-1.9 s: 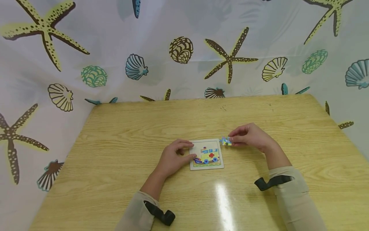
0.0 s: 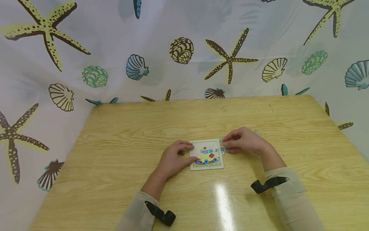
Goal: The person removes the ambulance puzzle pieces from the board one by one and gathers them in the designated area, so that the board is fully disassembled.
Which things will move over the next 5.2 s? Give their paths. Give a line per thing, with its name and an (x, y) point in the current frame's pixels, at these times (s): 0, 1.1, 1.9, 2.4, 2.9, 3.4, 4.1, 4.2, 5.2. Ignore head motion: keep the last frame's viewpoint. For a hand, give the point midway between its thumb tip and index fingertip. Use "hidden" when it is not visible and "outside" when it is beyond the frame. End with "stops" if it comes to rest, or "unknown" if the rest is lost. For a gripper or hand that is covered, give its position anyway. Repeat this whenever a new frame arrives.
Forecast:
yellow puzzle piece with blue window and siren: (205, 153) (205, 153) (205, 153) (205, 153) (206, 153) (209, 153) (213, 149) (216, 147) (233, 141)
right hand: (210, 141) (201, 145) (195, 145) (193, 145) (194, 143) (197, 144) (204, 139) (205, 137) (221, 135)

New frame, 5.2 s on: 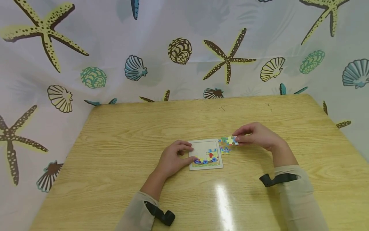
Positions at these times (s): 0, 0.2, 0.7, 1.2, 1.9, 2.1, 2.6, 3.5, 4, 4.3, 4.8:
yellow puzzle piece with blue window and siren: (232, 141) (235, 141) (238, 145) (240, 148) stops
right hand: (220, 135) (222, 136) (225, 139) (226, 141) (221, 137) (218, 138) (211, 141) (202, 148) (203, 149) (203, 147) (204, 146)

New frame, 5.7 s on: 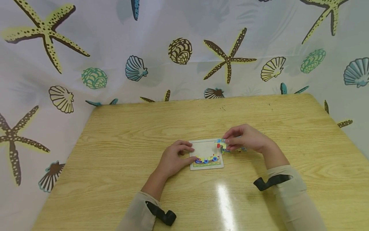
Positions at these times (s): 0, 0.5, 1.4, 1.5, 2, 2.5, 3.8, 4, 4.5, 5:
puzzle piece with red cross: (221, 144) (230, 140) (242, 137) (243, 137) (247, 138) (254, 140) (259, 145) stops
right hand: (211, 138) (220, 134) (231, 132) (231, 132) (235, 135) (240, 135) (242, 133) (240, 132) (236, 130) (232, 130)

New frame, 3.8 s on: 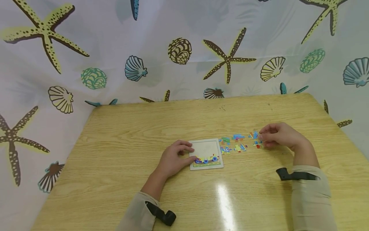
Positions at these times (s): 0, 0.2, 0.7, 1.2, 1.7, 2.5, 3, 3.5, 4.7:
right hand: (242, 133) (240, 132) (236, 130) (231, 130) (226, 131) (216, 136) (210, 139) (205, 143) (195, 148)

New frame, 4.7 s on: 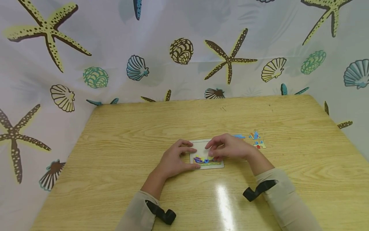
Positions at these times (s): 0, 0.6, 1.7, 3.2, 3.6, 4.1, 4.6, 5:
corner puzzle piece with purple bumper: (197, 160) (197, 160) (197, 160) (199, 157) (201, 157) (207, 156) (212, 154) (217, 153)
right hand: (196, 148) (192, 150) (190, 152) (190, 149) (190, 148) (196, 148) (202, 147) (206, 147)

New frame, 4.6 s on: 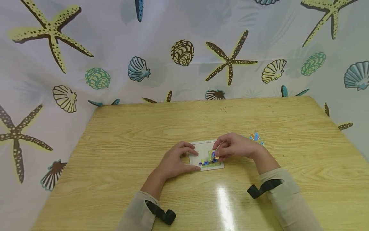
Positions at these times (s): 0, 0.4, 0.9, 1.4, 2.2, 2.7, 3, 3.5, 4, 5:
corner puzzle piece with purple bumper: (213, 155) (217, 154) (224, 154) (229, 157) (230, 161) stops
right hand: (202, 148) (206, 147) (212, 147) (216, 149) (218, 152) (215, 147) (213, 146) (208, 147) (203, 151) (199, 156)

